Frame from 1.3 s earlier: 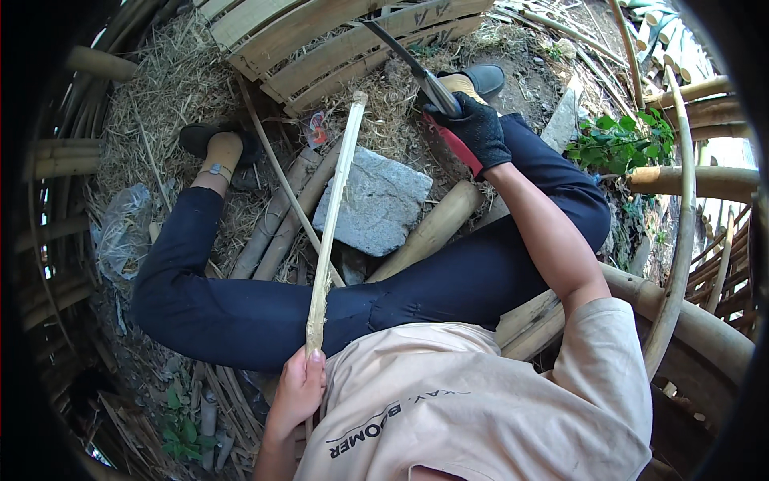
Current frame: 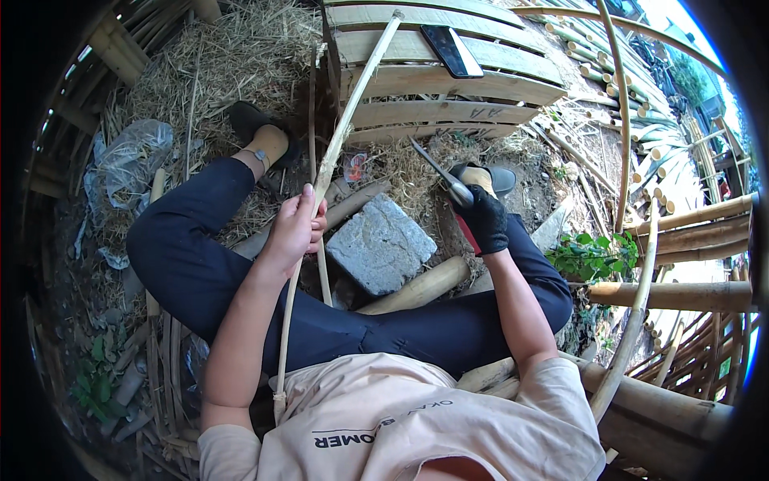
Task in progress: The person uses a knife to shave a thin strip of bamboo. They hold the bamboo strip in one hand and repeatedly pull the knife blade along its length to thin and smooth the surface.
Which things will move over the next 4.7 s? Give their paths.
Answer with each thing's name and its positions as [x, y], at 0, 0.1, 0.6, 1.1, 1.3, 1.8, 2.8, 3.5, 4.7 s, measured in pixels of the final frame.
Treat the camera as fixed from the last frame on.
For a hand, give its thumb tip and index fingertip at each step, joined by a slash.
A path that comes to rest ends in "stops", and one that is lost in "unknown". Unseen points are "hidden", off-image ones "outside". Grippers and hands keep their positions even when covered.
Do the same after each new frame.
long pale bamboo strip: [326, 172] [328, 173] [328, 175] [330, 182] [326, 186] [331, 179] [323, 193] [324, 218] [321, 235]
broad-bladed metal knife: [447, 178] [425, 202] [452, 172] [446, 175] [581, 165] [555, 150] [496, 123] [363, 198] [359, 193]
left hand: [310, 183]/[322, 211] [311, 184]/[323, 212] [314, 182]/[330, 210] [317, 181]/[335, 209] [315, 184]/[333, 214] [328, 180]/[344, 209] [330, 210]/[323, 211] [328, 237]/[320, 231] [323, 260]/[317, 259]
right hand: [454, 199]/[463, 191] [455, 201]/[461, 190] [439, 204]/[446, 196] [448, 210]/[459, 202] [558, 175]/[546, 180] [584, 204]/[581, 206] [457, 159]/[463, 153] [377, 222]/[381, 205] [397, 194]/[391, 185]

